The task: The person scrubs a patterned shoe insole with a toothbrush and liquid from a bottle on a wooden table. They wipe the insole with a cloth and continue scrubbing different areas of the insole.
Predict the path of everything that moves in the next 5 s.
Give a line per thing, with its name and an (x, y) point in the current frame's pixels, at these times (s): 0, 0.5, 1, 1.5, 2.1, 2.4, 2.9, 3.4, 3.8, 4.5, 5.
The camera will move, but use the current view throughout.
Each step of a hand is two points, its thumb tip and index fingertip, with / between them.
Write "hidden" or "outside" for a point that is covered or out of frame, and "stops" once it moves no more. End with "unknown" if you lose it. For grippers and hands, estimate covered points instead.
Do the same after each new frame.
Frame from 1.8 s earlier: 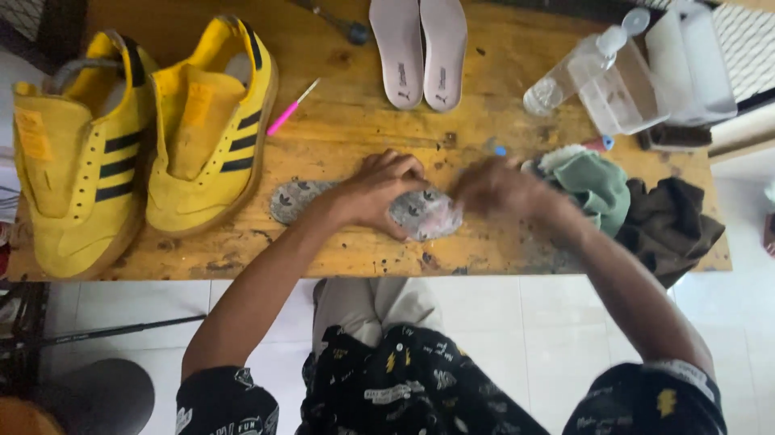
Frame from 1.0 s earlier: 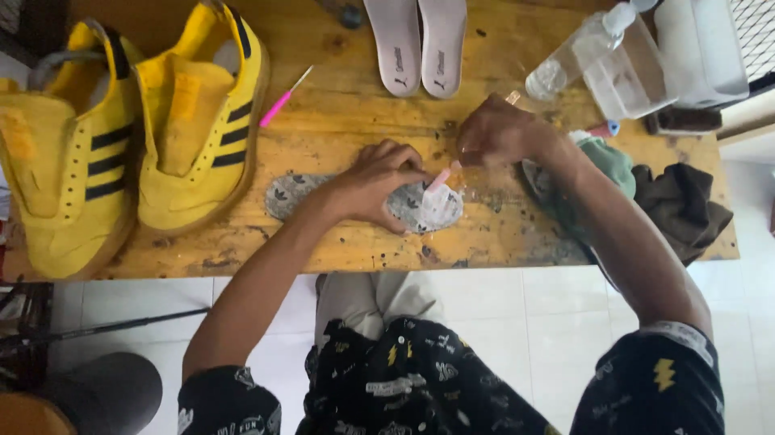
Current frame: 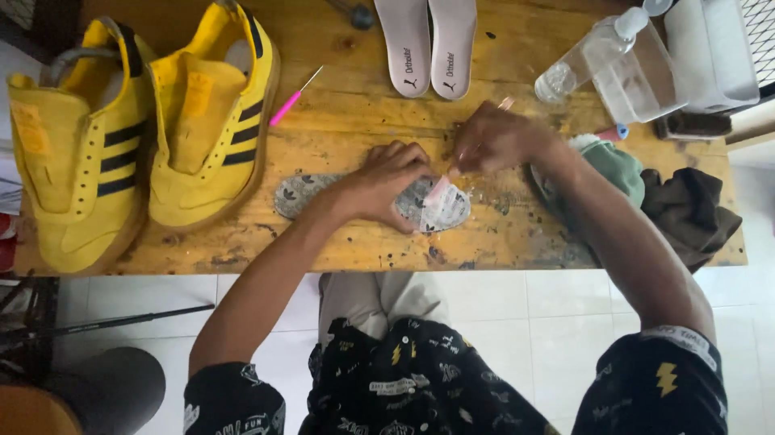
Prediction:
pink toothbrush: (469, 153) (467, 157) (459, 176) (458, 174) (457, 177) (453, 181) (470, 155) (468, 142) (453, 178) (472, 142) (458, 154)
left hand: (412, 235)/(427, 179) (409, 232)/(427, 178) (407, 235)/(427, 179) (411, 238)/(430, 180) (410, 237)/(429, 181) (408, 234)/(428, 177) (410, 233)/(427, 176) (403, 238)/(432, 166) (404, 244)/(437, 158) (403, 231)/(412, 166) (393, 231)/(415, 167)
right hand: (454, 174)/(454, 170) (452, 174)/(446, 163) (448, 199)/(442, 194) (448, 201)/(441, 201) (441, 209)/(447, 202) (441, 207)/(454, 205) (450, 177)/(454, 167) (457, 165)/(463, 163) (433, 210)/(441, 210) (454, 162)/(466, 161) (444, 174)/(436, 174)

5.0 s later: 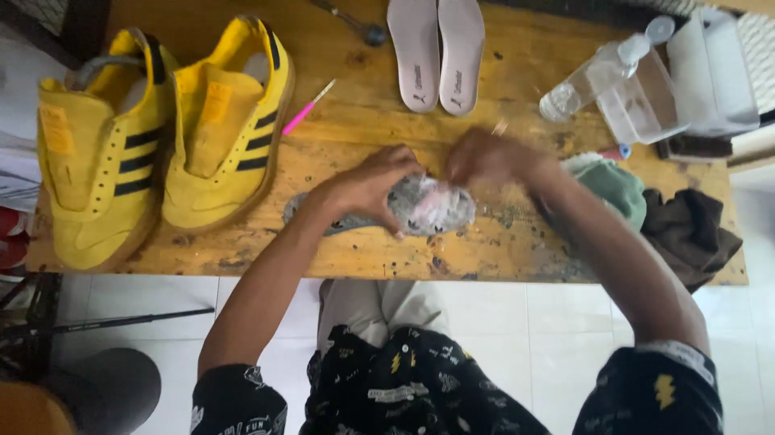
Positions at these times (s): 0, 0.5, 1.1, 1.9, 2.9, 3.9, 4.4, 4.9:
grey patterned insole: (379, 209) (379, 209) (377, 208) (379, 209) (380, 208) (397, 215) stops
pink toothbrush: (464, 168) (454, 185) (463, 182) (454, 174) (460, 155) (502, 226) (498, 218) (509, 228)
left hand: (398, 241)/(421, 179) (399, 240)/(416, 179) (398, 239)/(415, 180) (398, 241)/(416, 181) (396, 238)/(416, 179) (422, 229)/(417, 175) (425, 230)/(416, 174) (418, 228)/(415, 175)
right hand: (449, 187)/(442, 187) (436, 215)/(440, 203) (451, 209)/(450, 203) (440, 210)/(446, 204) (445, 185)/(449, 179) (492, 223)/(486, 219) (485, 213)/(472, 216) (497, 222)/(488, 226)

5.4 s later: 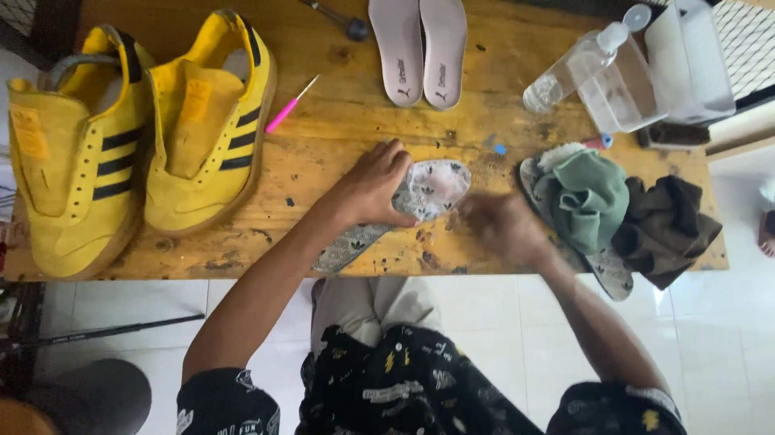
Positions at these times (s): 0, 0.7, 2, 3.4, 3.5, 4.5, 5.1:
right hand: (471, 224)/(459, 223) (469, 205)/(467, 220) (456, 219)/(454, 228) (464, 228)/(456, 236) (469, 206)/(466, 221) (464, 217)/(464, 234) (473, 211)/(476, 230)

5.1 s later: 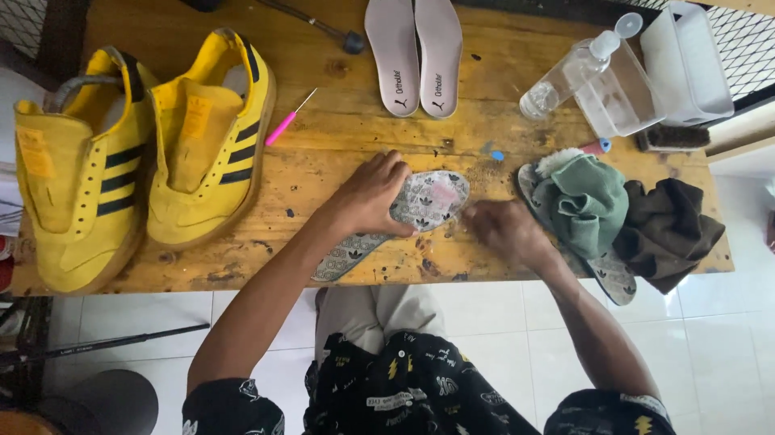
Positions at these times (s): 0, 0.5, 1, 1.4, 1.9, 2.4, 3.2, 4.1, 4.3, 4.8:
pink toothbrush: (487, 225) (498, 213) (465, 211) (457, 216) (486, 221) (496, 219) (479, 209) (453, 162) (448, 167) (434, 192)
left hand: (411, 236)/(404, 180) (411, 234)/(404, 179) (412, 239)/(413, 161) (409, 239)/(417, 151) (408, 235)/(418, 154) (409, 236)/(418, 158) (376, 231)/(418, 172) (383, 223)/(419, 168) stops
right hand: (472, 217)/(475, 236) (491, 210)/(492, 225) (448, 205)/(454, 217) (445, 215)/(445, 227) (470, 212)/(474, 228) (491, 219)/(486, 230) (452, 216)/(455, 211) (443, 184)/(446, 180) (437, 182)/(438, 182) (428, 214)/(430, 211)

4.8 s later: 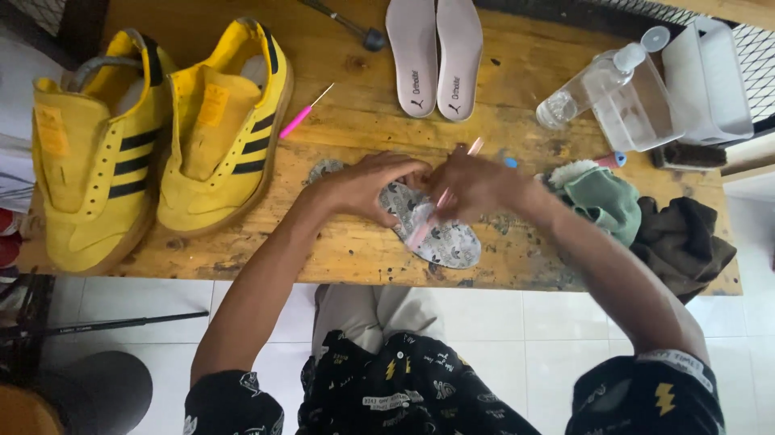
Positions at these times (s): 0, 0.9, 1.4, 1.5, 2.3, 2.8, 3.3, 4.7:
pink toothbrush: (444, 195) (469, 165) (458, 198) (474, 169) (451, 194) (466, 170) (447, 193) (482, 178)
right hand: (437, 217)/(439, 214) (453, 187)/(457, 181) (443, 220)/(453, 216) (455, 188)/(465, 183) (430, 218)/(449, 211) (445, 193)/(453, 189) (433, 215)/(437, 208) (472, 202)/(472, 190)

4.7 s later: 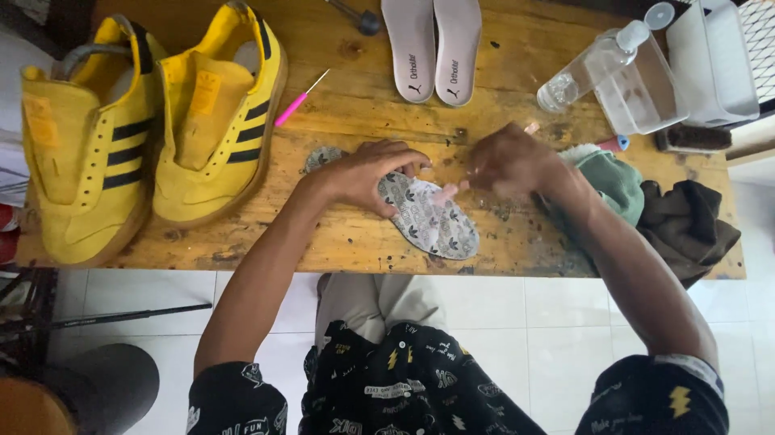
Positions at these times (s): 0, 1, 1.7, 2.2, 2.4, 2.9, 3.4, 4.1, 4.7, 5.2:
pink toothbrush: (482, 166) (483, 187) (440, 204) (470, 151) (454, 183) (465, 166) (468, 162) (473, 161) (471, 170) (469, 207)
right hand: (472, 190)/(472, 178) (458, 208)/(466, 206) (423, 228)/(423, 223) (452, 171)/(466, 165) (439, 199)/(444, 199) (448, 183)/(449, 182) (446, 192)/(454, 181) (459, 179)/(471, 176) (452, 192)/(460, 185) (450, 233)/(452, 220)

